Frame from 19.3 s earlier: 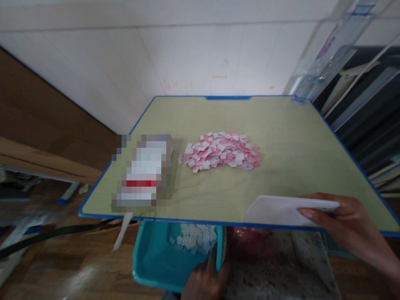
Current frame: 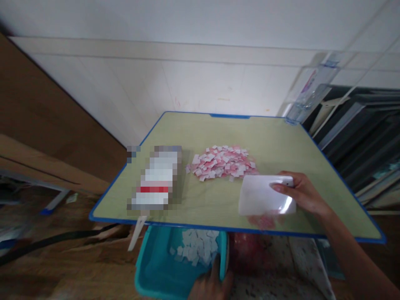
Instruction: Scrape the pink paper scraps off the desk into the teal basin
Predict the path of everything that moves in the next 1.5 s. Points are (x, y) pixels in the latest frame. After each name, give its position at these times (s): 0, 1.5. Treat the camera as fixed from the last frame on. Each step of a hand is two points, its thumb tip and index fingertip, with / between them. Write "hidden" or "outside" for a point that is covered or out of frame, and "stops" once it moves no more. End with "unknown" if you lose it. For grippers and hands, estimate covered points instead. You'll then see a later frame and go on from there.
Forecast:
white plastic scraper: (267, 195) (284, 219)
left hand: (217, 288)/(229, 274) outside/(229, 275)
right hand: (272, 188)/(277, 190) (294, 220)/(292, 219)

